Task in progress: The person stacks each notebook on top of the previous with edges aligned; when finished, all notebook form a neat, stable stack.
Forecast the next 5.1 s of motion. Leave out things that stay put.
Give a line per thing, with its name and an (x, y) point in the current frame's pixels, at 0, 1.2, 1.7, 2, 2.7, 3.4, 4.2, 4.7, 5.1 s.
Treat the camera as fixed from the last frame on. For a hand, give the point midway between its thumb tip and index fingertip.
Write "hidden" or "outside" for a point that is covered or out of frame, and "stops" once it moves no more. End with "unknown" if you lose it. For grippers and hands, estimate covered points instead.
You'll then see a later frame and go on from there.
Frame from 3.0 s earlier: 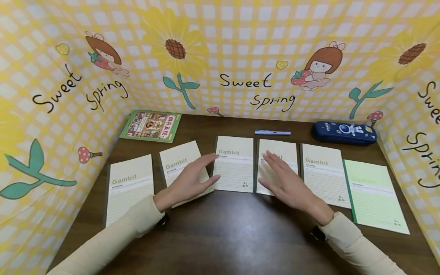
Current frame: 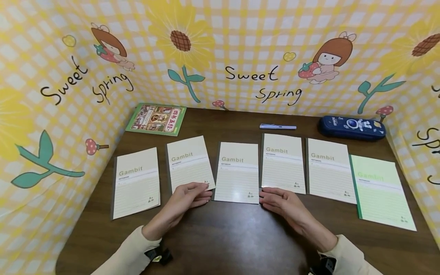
cream Gambit notebook: (238, 172) (237, 172) (247, 167) (259, 162) (286, 160) (284, 162) stops
left hand: (200, 184) (205, 188) (214, 183) (227, 180) (255, 174) (255, 176) (254, 173) (237, 174) (205, 176)
right hand: (255, 191) (253, 190) (263, 187) (274, 183) (299, 180) (296, 181) (293, 177) (255, 181) (228, 185)

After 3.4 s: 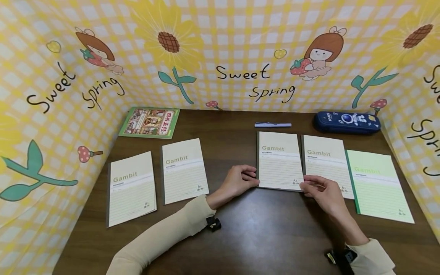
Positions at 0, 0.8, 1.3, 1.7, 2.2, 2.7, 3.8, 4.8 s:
cream Gambit notebook: (184, 170) (184, 170) (184, 170) (184, 170) (182, 169) (185, 170) (204, 177) (206, 179)
left hand: (251, 175) (250, 173) (233, 175) (200, 178) (180, 185) (187, 193) (207, 208) (175, 180)
right hand: (293, 179) (289, 175) (251, 181) (224, 186) (197, 196) (202, 201) (223, 204) (226, 184)

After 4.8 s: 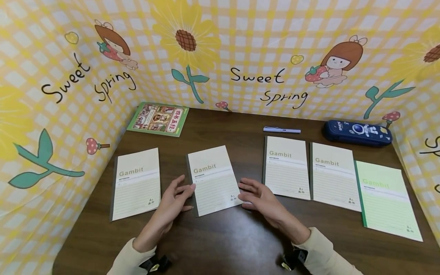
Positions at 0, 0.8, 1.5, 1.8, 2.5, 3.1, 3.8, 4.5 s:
cream Gambit notebook: (214, 180) (218, 182) (228, 169) (244, 163) (279, 162) (288, 166) stops
left hand: (182, 179) (187, 187) (195, 175) (210, 168) (246, 162) (258, 165) (259, 166) (258, 169)
right hand: (232, 186) (232, 191) (243, 183) (259, 180) (292, 175) (300, 177) stops

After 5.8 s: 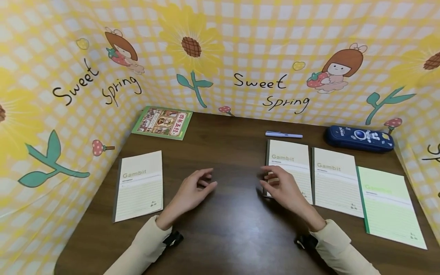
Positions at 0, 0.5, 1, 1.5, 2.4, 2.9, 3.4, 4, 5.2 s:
cream Gambit notebook: (139, 185) (139, 185) (139, 185) (140, 183) (150, 183) (181, 180) (209, 176) (217, 177) (219, 182)
left hand: (208, 176) (173, 179) (145, 189) (140, 194) (153, 196) (182, 195) (207, 198) (213, 203) (188, 179)
right hand: (253, 175) (219, 185) (182, 200) (156, 207) (166, 215) (197, 212) (222, 208) (230, 206) (234, 189)

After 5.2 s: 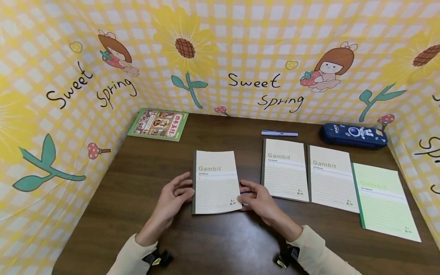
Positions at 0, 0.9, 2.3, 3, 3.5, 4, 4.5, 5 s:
cream Gambit notebook: (216, 182) (234, 175) (286, 168) stops
left hand: (185, 180) (204, 176) (255, 167) (257, 166) (256, 166) (267, 167) (303, 204) (309, 206)
right hand: (231, 188) (248, 183) (297, 177) (298, 179) (297, 180) (302, 178) (317, 188) (322, 196)

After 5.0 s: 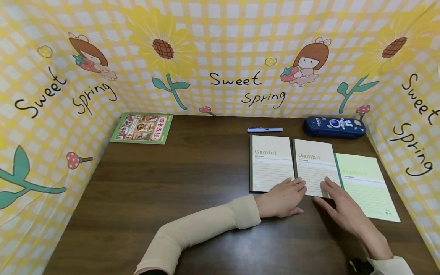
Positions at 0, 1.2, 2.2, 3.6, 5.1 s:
cream Gambit notebook: (316, 168) (320, 192) (321, 193) (325, 193) (287, 165)
left hand: (296, 199) (297, 230) (291, 206) (296, 207) (255, 181)
right hand: (308, 188) (310, 220) (340, 212) (337, 215) (300, 184)

